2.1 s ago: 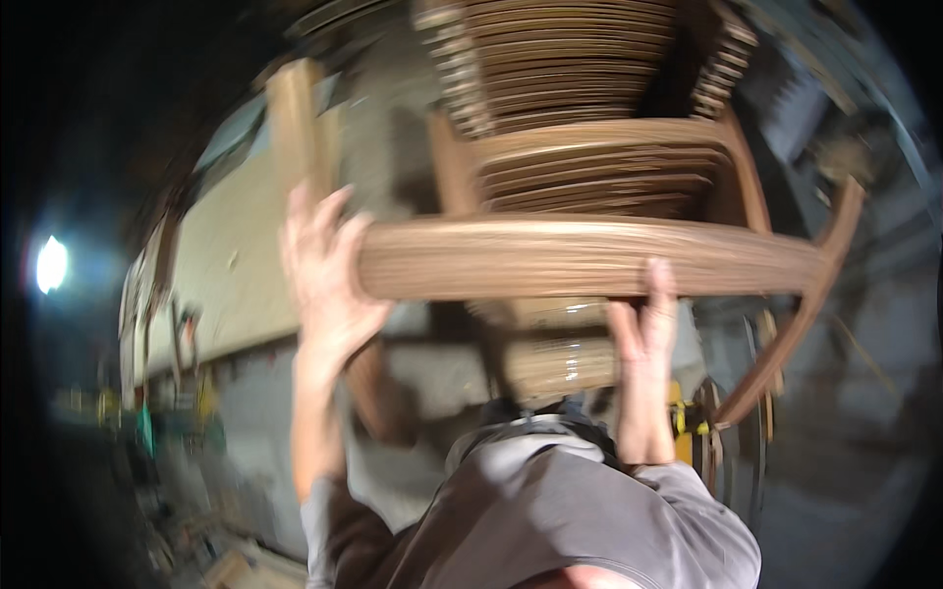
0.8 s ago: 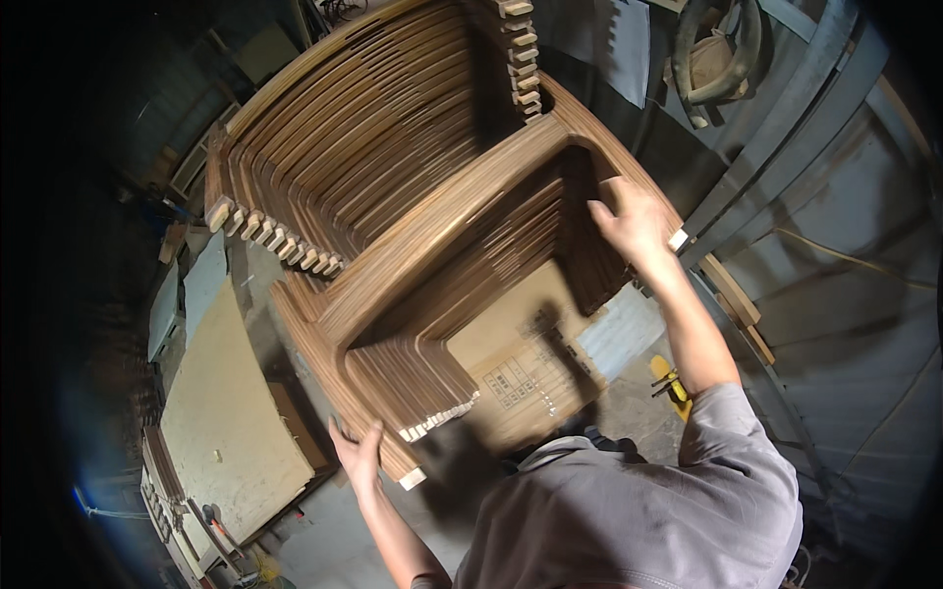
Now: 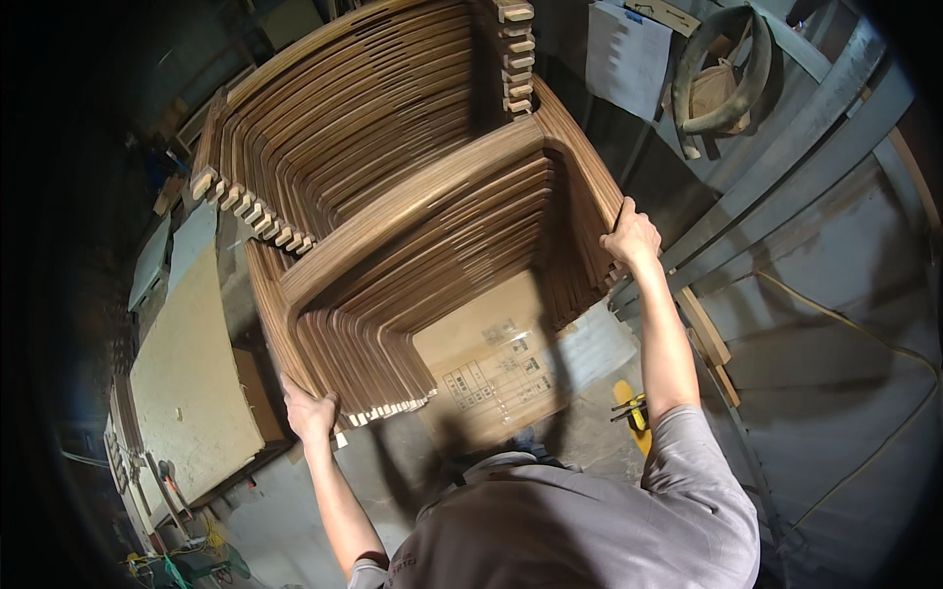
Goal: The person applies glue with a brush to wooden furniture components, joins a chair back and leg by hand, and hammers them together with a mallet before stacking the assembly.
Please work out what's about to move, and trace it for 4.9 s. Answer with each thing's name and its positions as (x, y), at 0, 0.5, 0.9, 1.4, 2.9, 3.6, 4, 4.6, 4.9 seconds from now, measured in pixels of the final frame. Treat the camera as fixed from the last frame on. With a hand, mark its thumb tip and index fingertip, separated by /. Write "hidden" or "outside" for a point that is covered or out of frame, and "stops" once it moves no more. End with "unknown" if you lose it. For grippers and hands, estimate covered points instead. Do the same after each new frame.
left hand: (331, 396)/(281, 372) (328, 396)/(280, 371) (328, 399)/(279, 373) (294, 423)/(275, 418) (509, 565)/(509, 563) (531, 562)/(533, 560) (534, 564)/(537, 562) (528, 557)/(531, 556) (536, 560)/(538, 558)
right hand: (611, 238)/(631, 203) (613, 238)/(633, 205) (609, 241)/(636, 200) (608, 364)/(617, 358) (612, 439)/(617, 440) (621, 424)/(620, 421) stops

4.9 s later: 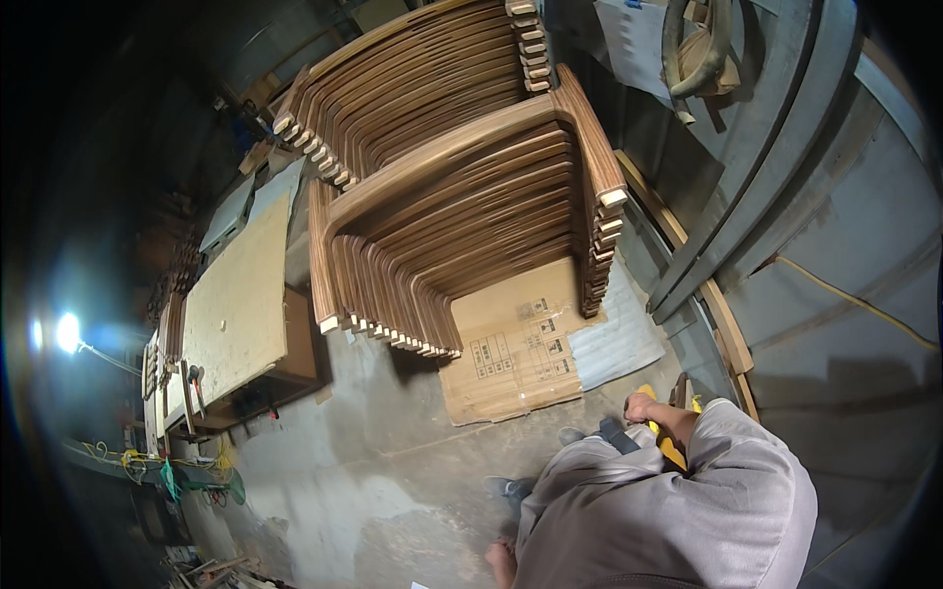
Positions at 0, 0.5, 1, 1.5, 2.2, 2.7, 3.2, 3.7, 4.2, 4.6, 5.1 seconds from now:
left hand: (500, 537)/(504, 536) (505, 537)/(507, 535) (508, 551)/(511, 547) (494, 575)/(492, 570) (460, 547)/(459, 546) (483, 534)/(480, 534) (486, 521)/(481, 518) (504, 522)/(502, 522) (502, 516)/(500, 518) (559, 544)/(557, 544) (535, 544)/(536, 544)
right hand: (630, 416)/(630, 414) (627, 417)/(628, 415) (621, 427)/(624, 426) (560, 432)/(560, 428) (583, 145)/(590, 122) (567, 118)/(559, 91) (573, 114)/(560, 94) (579, 112)/(564, 92) (461, 155)/(448, 132) (349, 221)/(335, 203) (354, 222)/(336, 213)

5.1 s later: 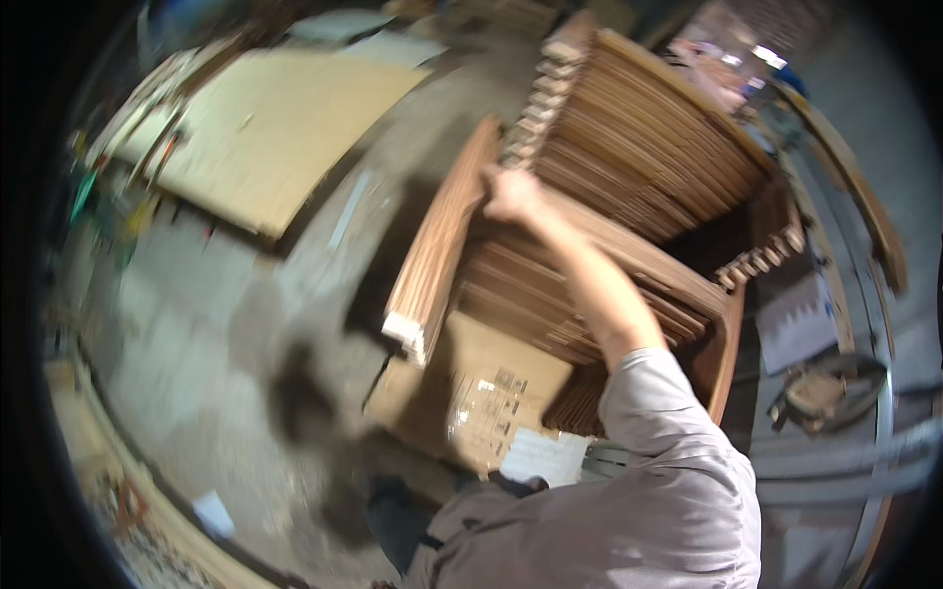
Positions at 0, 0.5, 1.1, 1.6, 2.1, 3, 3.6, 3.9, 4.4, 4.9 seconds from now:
left hand: (376, 576)/(376, 574) (286, 504)/(286, 502) (240, 483)/(239, 479) (198, 436)/(201, 434) (144, 366)/(146, 367) (116, 340)/(119, 344) (98, 284)/(98, 283) (86, 246)/(85, 260) unknown
right hand: (496, 206)/(486, 173) (508, 196)/(501, 183) (271, 314)/(272, 306) (180, 277)/(180, 275) (140, 188)/(143, 180) (148, 156)/(159, 141) (113, 147)/(118, 139) unknown

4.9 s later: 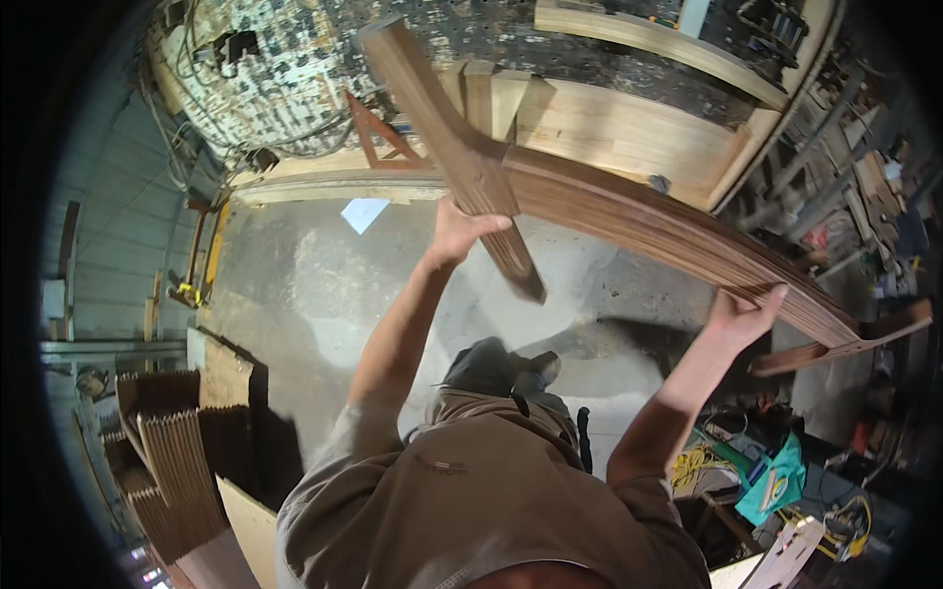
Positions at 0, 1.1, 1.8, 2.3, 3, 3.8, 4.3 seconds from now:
H-shaped wooden chair back assembly: (656, 230) (620, 155) (634, 152) (608, 138) (619, 137) stops
left hand: (506, 219)/(496, 190) (517, 142)/(535, 148) (494, 105)/(504, 117) (534, 146)/(527, 148) (515, 344)/(509, 341) (499, 404)/(491, 401) unknown
right hand: (783, 286)/(770, 260) (690, 191)/(686, 192) (650, 156)/(646, 164) (659, 151)/(652, 155) (656, 217)/(656, 214) (681, 268)/(679, 264) (695, 260)/(693, 256)

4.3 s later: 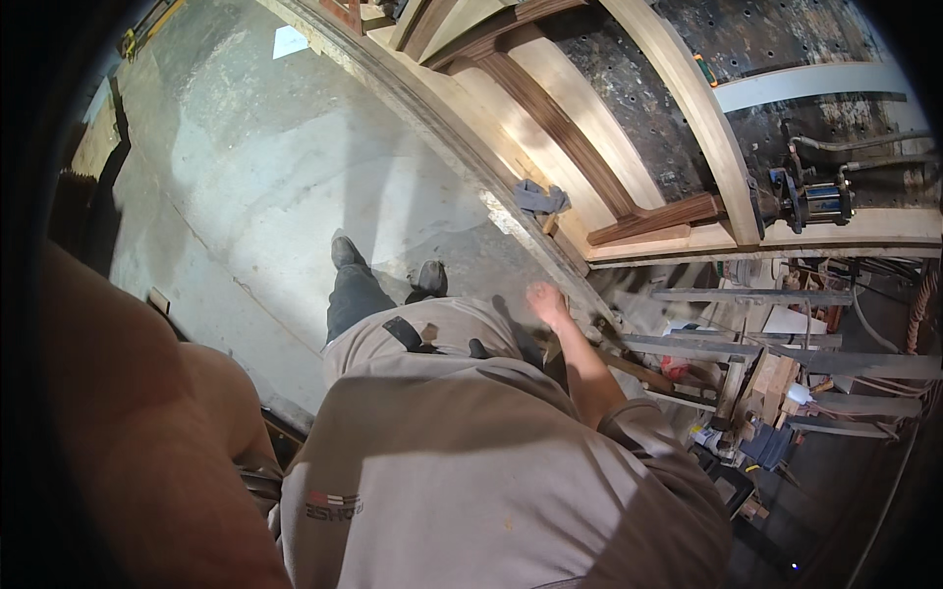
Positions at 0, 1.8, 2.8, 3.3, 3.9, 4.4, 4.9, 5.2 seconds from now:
right hand: (528, 291)/(531, 285) (505, 296)/(508, 293) (387, 196)/(402, 194) (290, 34)/(297, 31) (253, 19)/(267, 18) outside/(228, 4) (196, 3)/(197, 10) (166, 21)/(164, 27)

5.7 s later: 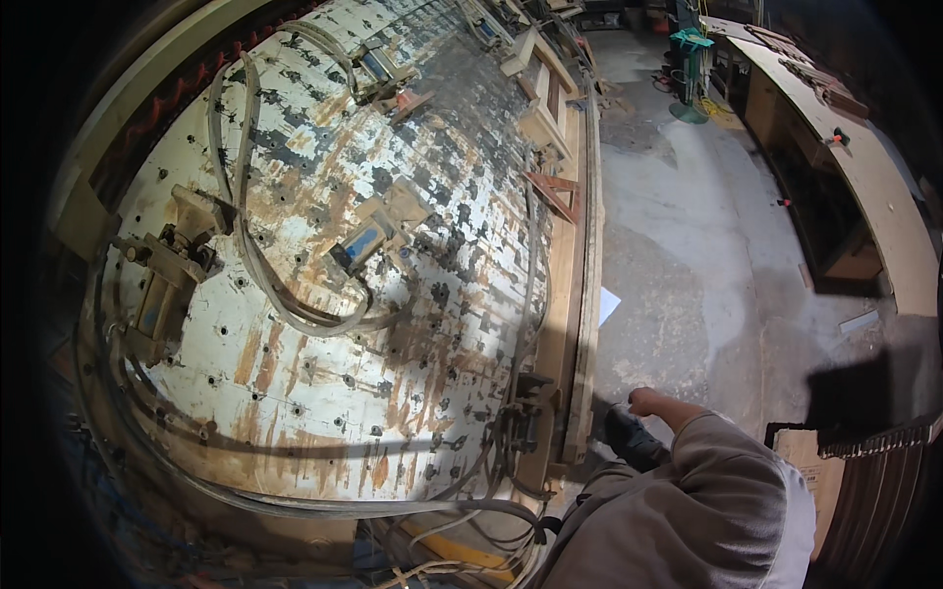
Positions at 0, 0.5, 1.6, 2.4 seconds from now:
left hand: (185, 573)/(188, 585) (194, 575)/(182, 577) (171, 574)/(168, 583) (195, 581)/(186, 581)
right hand: (632, 412)/(633, 403) (655, 408)/(656, 405) (638, 417)/(636, 409) (639, 426)/(643, 418)

